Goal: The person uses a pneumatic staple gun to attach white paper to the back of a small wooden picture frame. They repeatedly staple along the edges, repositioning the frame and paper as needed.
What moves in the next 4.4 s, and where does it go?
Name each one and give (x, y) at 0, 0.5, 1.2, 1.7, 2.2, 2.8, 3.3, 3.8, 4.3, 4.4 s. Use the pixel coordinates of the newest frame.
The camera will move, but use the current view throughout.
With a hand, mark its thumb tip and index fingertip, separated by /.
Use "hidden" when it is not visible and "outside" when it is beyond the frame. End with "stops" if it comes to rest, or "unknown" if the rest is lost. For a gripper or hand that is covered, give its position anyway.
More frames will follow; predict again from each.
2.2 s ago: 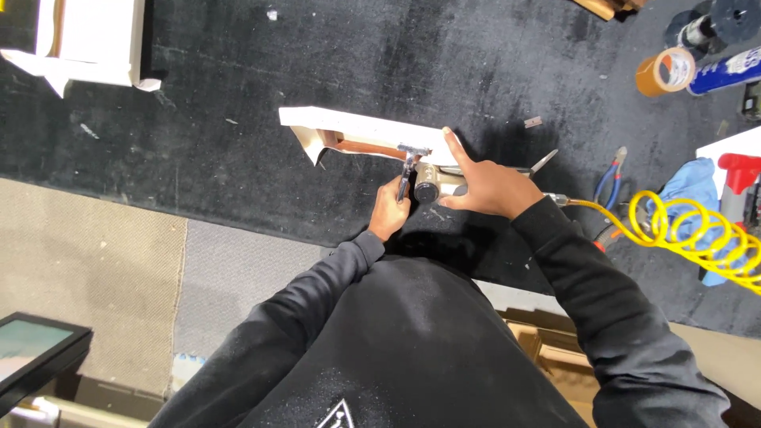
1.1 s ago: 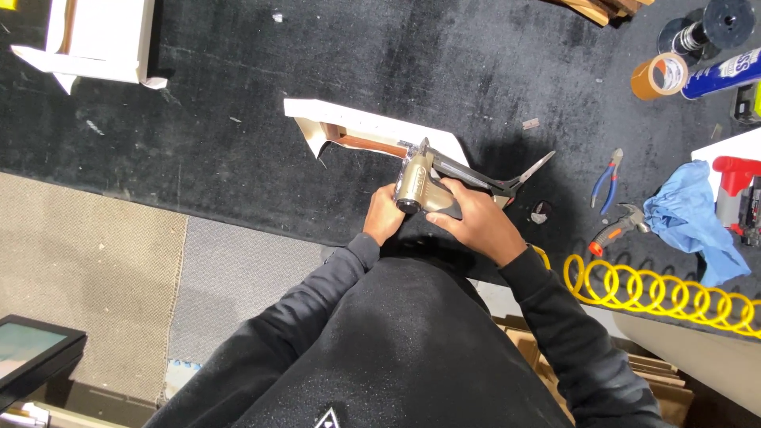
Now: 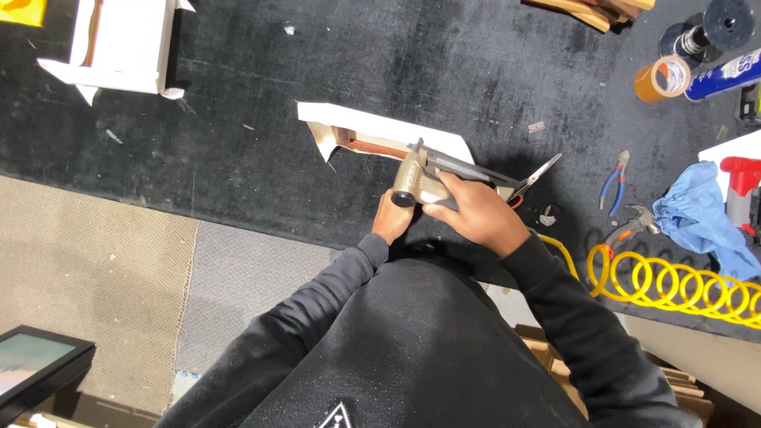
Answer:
small wooden frame wrapped in white canvas: (380, 138) (387, 127) (387, 127) (407, 136) (393, 149) (392, 150) (387, 151) (392, 152) stops
metal canvas stretching pliers: (415, 157) (416, 153) (408, 152) (386, 165) (340, 195) (323, 107) (283, 111) (317, 167) (373, 167) (372, 168)
pneumatic staple gun with yellow coiled hose: (435, 184) (500, 235) (514, 225) stops
left hand: (414, 199)/(412, 201) (412, 188)/(414, 187) (410, 204)/(402, 200) (399, 219)/(404, 199) (361, 242)/(363, 224) (342, 122)/(332, 120) (336, 124)/(320, 126) (352, 201)/(341, 183) (379, 215)/(378, 183) (380, 216)/(379, 187)
right hand: (424, 210)/(438, 175) (472, 252)/(494, 228) (426, 163)/(451, 138) (467, 141)/(456, 93) (422, 135)/(397, 103) (424, 146)/(404, 109) (423, 139)/(405, 110) (419, 136)/(408, 106) (418, 141)/(408, 109) (417, 143)/(407, 110)

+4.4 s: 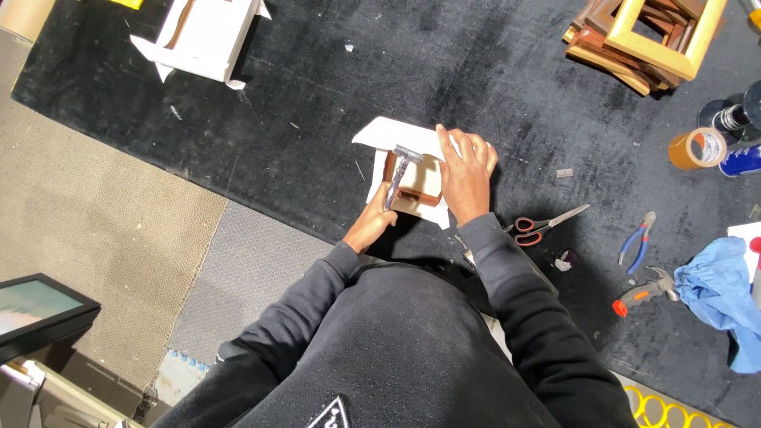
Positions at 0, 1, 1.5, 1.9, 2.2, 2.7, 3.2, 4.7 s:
small wooden frame wrapped in white canvas: (416, 169) (414, 170) (411, 169) (411, 170) (412, 175) (414, 198) (417, 193) (420, 180)
metal canvas stretching pliers: (397, 176) (386, 175) (388, 176) (389, 183) (388, 189) (383, 211) (385, 209) hidden
pneumatic staple gun with yellow coiled hose: (528, 262) (528, 262) (528, 262) (528, 262) (528, 262) (508, 262) (481, 273) (392, 205)
left hand: (395, 223)/(400, 195) (394, 214)/(392, 203) (387, 210)/(389, 206) (389, 211)/(389, 208) (389, 211)/(389, 207) (382, 236)/(383, 234) (381, 238)/(383, 237) (367, 233)/(371, 232)
right hand: (443, 161)/(439, 128) (433, 162)/(421, 157) (433, 160)/(421, 155) (432, 165)/(420, 160) (434, 171)/(421, 164) (496, 290)/(511, 256) (482, 305)/(484, 279) (389, 243)/(399, 213)

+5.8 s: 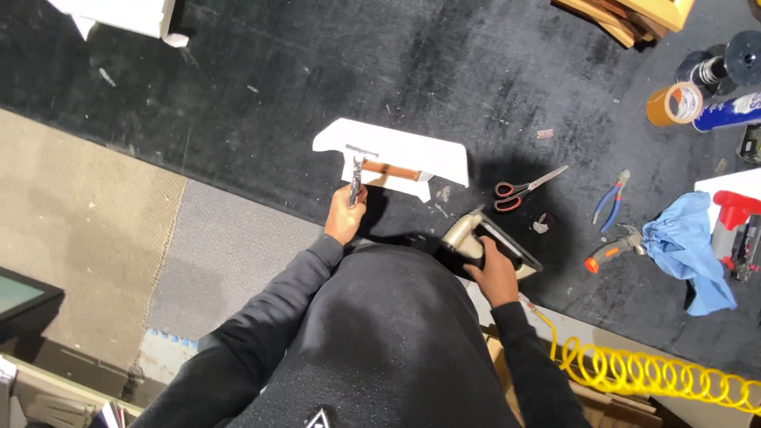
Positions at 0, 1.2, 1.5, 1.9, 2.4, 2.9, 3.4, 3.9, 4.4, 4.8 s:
small wooden frame wrapped in white canvas: (390, 157) (401, 154) (401, 152) (396, 147) (392, 147) (391, 146) (396, 139) (394, 137) (396, 143) (398, 141)
metal canvas stretching pliers: (357, 174) (358, 167) (408, 175) (408, 171) (408, 182) (409, 183) (413, 179) (415, 164) (412, 177) (415, 178)
pneumatic staple gun with yellow coiled hose: (489, 246) (518, 243) (518, 243) (518, 243) (518, 243) (478, 230) (443, 210) (440, 204) (502, 243) (498, 235)
left hand: (360, 205)/(361, 204) (365, 208)/(369, 196) (402, 225)/(412, 206) (405, 207)/(405, 204) (401, 206)/(402, 206) (398, 206)/(400, 206) (420, 206)/(415, 208) (413, 210)/(410, 209) (400, 203)/(402, 205) (399, 205)/(407, 203)
right hand: (465, 268)/(482, 238) (454, 156)/(454, 161) (452, 162)/(452, 163) (452, 156)/(451, 157) (452, 207)/(471, 180) (470, 262)/(481, 232) (432, 247)/(441, 211) (428, 243)/(439, 208) (481, 260)/(501, 232) (582, 209)/(578, 186)

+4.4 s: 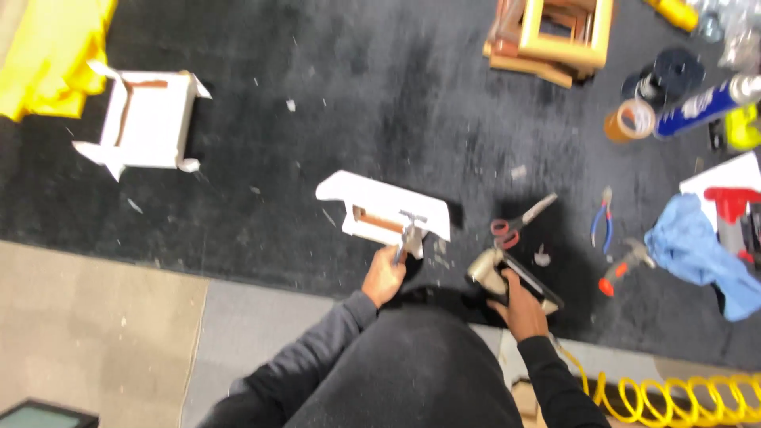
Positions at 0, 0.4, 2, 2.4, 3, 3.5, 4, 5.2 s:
small wooden frame wrapped in white canvas: (385, 209) (386, 208) (398, 197) (406, 196) (392, 191) (346, 177) stops
metal canvas stretching pliers: (407, 237) (407, 237) (408, 231) (352, 240) (320, 149) (341, 114) (328, 128) (326, 134)
left hand: (401, 263)/(403, 264) (399, 265)/(406, 261) (384, 255)/(393, 252) (342, 260)/(352, 253) (330, 183)/(316, 178) (313, 145)/(312, 136) (300, 150)/(299, 140) (300, 159)/(298, 145)
right hand: (492, 301)/(503, 270) (563, 235)/(553, 215) unknown

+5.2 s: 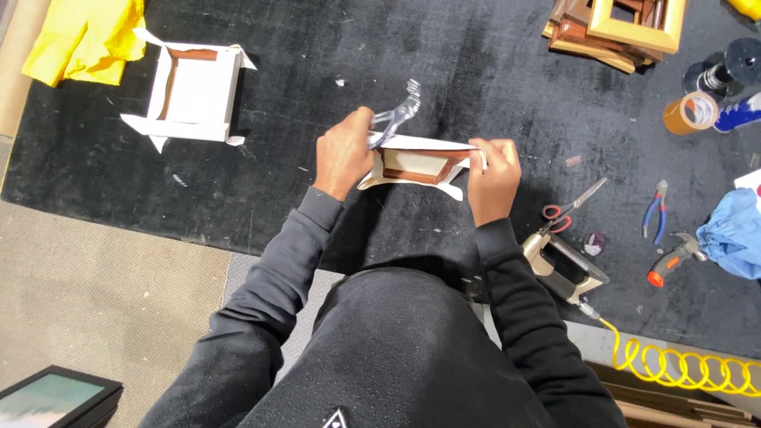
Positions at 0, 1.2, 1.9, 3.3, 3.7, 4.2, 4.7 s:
small wooden frame wrapped in white canvas: (419, 163) (411, 161) (402, 163) (408, 157) (406, 155) (403, 184) (404, 191)
metal canvas stretching pliers: (398, 115) (322, 157) (412, 183) (418, 183) (418, 181) (406, 217) (403, 248)
left hand: (368, 140)/(369, 125) (356, 185)/(347, 173) (415, 226)/(414, 202) (418, 197)/(415, 197) (418, 193)/(412, 194) (406, 233)/(405, 232) (403, 251)/(392, 249)
right hand: (475, 152)/(472, 142) (461, 158)/(445, 145) (447, 161)/(441, 151) (446, 151)/(442, 148) (447, 151)/(442, 147) (435, 193)/(433, 192) (436, 189)/(432, 192)

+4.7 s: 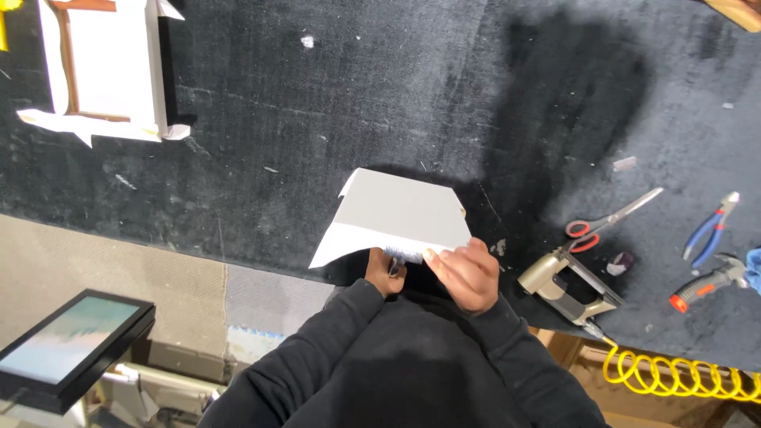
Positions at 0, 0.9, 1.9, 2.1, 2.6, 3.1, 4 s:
small wooden frame wrapped in white canvas: (398, 214) (402, 200) (419, 189) (416, 185) (422, 177) (416, 198) (415, 201)
metal canvas stretching pliers: (397, 260) (410, 228) (414, 208) (411, 208) (412, 205) (407, 202) hidden
pneumatic staple gun with yellow coiled hose: (567, 289) (567, 289) (567, 301) (566, 277) (474, 282) (430, 266) (412, 276)
left hand: (397, 263)/(385, 263) (422, 225)/(412, 227) (407, 231)/(408, 233) (406, 226)/(408, 228) (406, 227)/(408, 228) (411, 247)/(409, 251) (426, 238)/(421, 200)
right hand: (435, 252)/(428, 262) (450, 211)/(442, 215) (543, 307)/(570, 278) (545, 304)/(572, 273) (467, 319)/(476, 292) (413, 292)/(429, 269) (387, 295)/(411, 269)

